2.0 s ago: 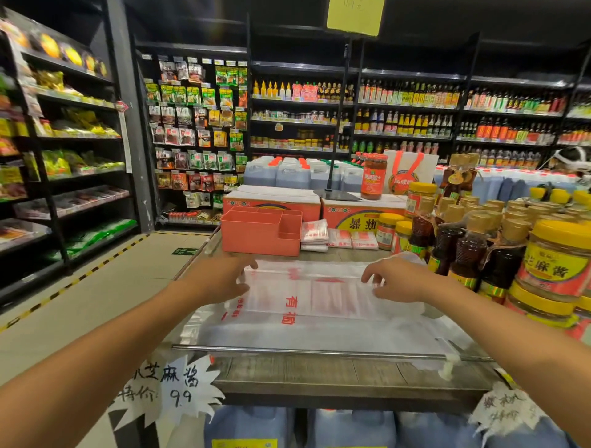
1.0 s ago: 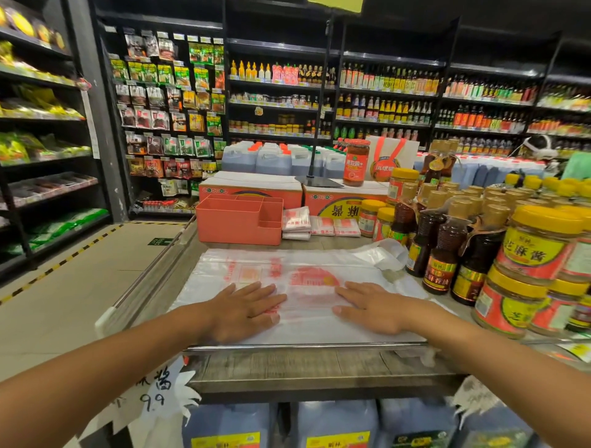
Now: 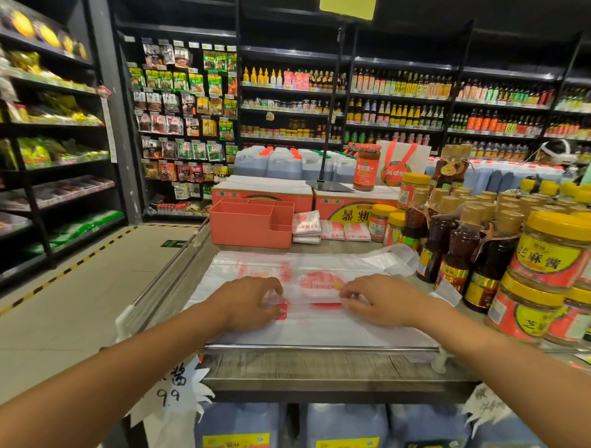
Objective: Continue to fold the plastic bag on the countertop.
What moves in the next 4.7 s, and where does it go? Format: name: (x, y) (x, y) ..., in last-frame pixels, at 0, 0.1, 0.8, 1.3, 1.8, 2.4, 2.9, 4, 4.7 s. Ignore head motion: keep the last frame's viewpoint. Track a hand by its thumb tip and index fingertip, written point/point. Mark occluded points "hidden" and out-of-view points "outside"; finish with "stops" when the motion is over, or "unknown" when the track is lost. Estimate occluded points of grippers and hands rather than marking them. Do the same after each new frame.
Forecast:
white plastic bag with red print: (312, 297) (311, 295) (308, 280) (309, 283) (298, 292) (317, 294) (317, 294) (307, 271) (295, 278)
left hand: (282, 307)/(282, 295) (281, 306)/(280, 296) (266, 269)/(275, 255) (286, 283)/(290, 260) (291, 300)/(295, 281) (292, 298)/(294, 282) (287, 300)/(288, 282) (271, 270)/(277, 244) (281, 290)/(286, 273)
right hand: (345, 302)/(340, 298) (346, 307)/(341, 302) (346, 271)/(339, 268) (332, 270)/(331, 266) (296, 302)/(295, 298) (338, 304)/(336, 283) (346, 304)/(345, 285) (351, 272)/(341, 258) (302, 284)/(298, 263)

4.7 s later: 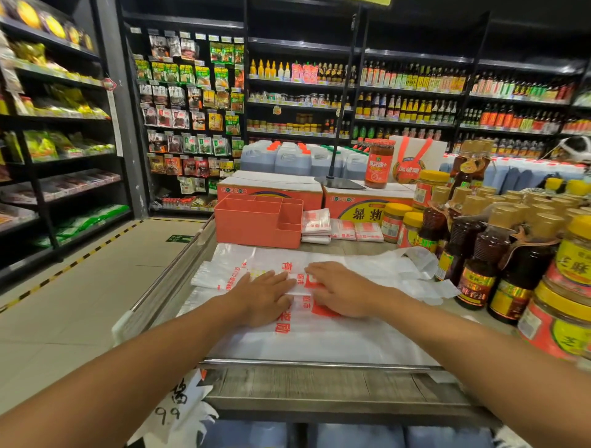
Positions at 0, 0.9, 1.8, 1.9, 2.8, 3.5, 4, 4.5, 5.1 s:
white plastic bag with red print: (305, 282) (316, 284) (301, 280) (301, 278) (309, 121) (344, 224) (333, 297) (334, 302) (333, 315)
left hand: (291, 295)/(295, 276) (247, 296)/(247, 273) (247, 258)/(246, 258) (243, 252)/(250, 246) (317, 155)/(318, 148) (340, 241)/(349, 235) (332, 320)/(335, 314) (332, 317)/(336, 312) (298, 291)/(307, 298)
right hand: (313, 288)/(308, 266) (365, 305)/(368, 281) (332, 297)/(353, 281) (316, 287)/(321, 263) (300, 23)/(303, 37) (343, 174)/(343, 177) (330, 269)/(341, 267) (355, 305)/(337, 290) (345, 320)/(331, 313)

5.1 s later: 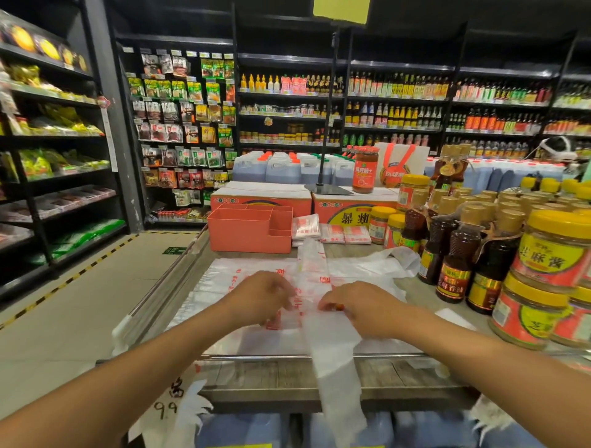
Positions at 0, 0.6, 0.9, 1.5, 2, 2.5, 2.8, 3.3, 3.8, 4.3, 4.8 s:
white plastic bag with red print: (319, 312) (324, 303) (317, 270) (309, 277) stops
left hand: (286, 291)/(294, 297) (302, 304)/(309, 280) (303, 303)/(306, 277) (304, 299)/(290, 264) (302, 298)/(296, 273) (318, 321)/(316, 291) (319, 322)/(317, 292) (321, 321)/(318, 292) (321, 321)/(324, 295) stops
right hand: (332, 317)/(319, 311) (332, 306)/(324, 301) (317, 264)/(319, 276) (316, 261)/(318, 272) (317, 264)/(325, 277) (317, 265)/(324, 279) (314, 263)/(324, 277) (327, 292)/(335, 279) (325, 299)/(333, 288) (327, 278)/(309, 281) (299, 263)/(303, 250)

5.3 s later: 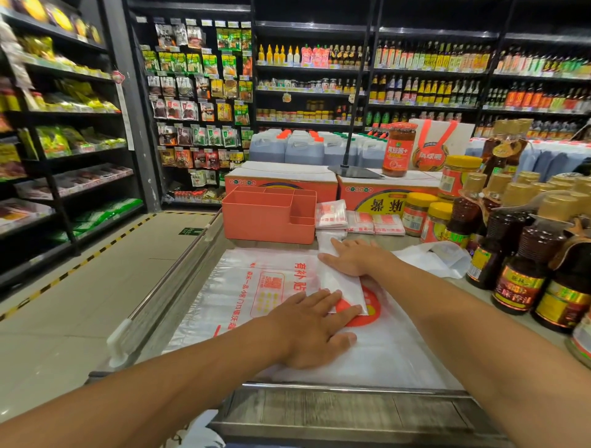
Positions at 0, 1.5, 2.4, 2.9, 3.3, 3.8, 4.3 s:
left hand: (353, 333)/(360, 304) (332, 300)/(338, 295) (326, 288)/(338, 282) (327, 285)/(333, 274) (325, 283)/(325, 266) (330, 284)/(323, 259) (327, 274)/(331, 264)
right hand: (320, 254)/(334, 238) (345, 295)/(342, 268) (350, 273)/(350, 285) (356, 279)/(348, 278) (355, 280)/(360, 287) (358, 280)/(368, 288) (364, 276)/(361, 262)

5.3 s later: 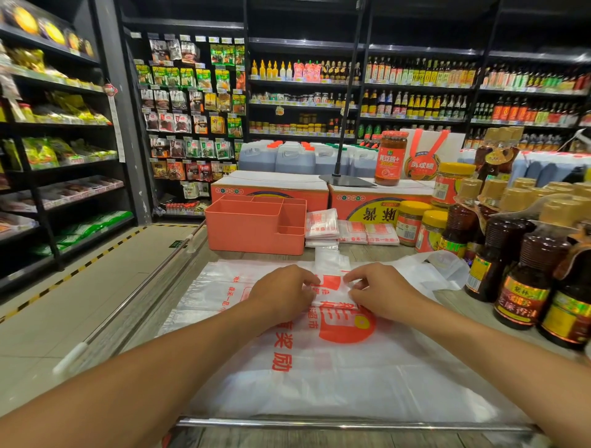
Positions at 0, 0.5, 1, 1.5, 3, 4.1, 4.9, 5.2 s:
white plastic bag with red print: (331, 282) (330, 288) (333, 275) (330, 277) (328, 288) (353, 252) (355, 249) (360, 252)
left hand: (315, 286)/(319, 276) (308, 291)/(322, 273) (316, 278)/(309, 291) (314, 284)/(317, 274) (328, 301)/(324, 277) (328, 307)/(317, 277) (328, 307)/(319, 276) (331, 302)/(328, 276)
right hand: (355, 289)/(344, 276) (333, 306)/(331, 275) (354, 289)/(337, 280) (346, 288)/(346, 260) (329, 302)/(330, 275) (361, 258)/(356, 253) (364, 263)/(358, 247) (365, 295)/(354, 273)

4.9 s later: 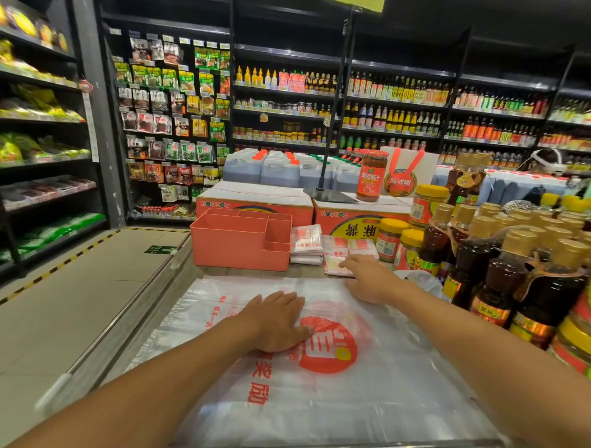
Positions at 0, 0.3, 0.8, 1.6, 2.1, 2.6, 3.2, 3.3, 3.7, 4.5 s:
white plastic bag with red print: (300, 346) (300, 346) (300, 346) (300, 345) (303, 344) (301, 345) (288, 322) (290, 324) (302, 325) (310, 340)
left hand: (313, 326)/(304, 294) (316, 322)/(313, 295) (274, 362)/(281, 355) (250, 367)/(260, 352) (255, 411)/(269, 346) (251, 354)/(235, 362) (217, 328)/(227, 298) (218, 334)/(228, 292) (251, 365)/(274, 336) (269, 387)/(286, 352)
right hand: (346, 280)/(341, 264) (348, 314)/(338, 292) (383, 400)/(371, 367) (362, 412)/(347, 356) (361, 363)/(346, 355) (350, 376)/(332, 349) (377, 331)/(354, 323) (368, 336)/(350, 321) (356, 330)/(345, 314) (348, 390)/(336, 344)

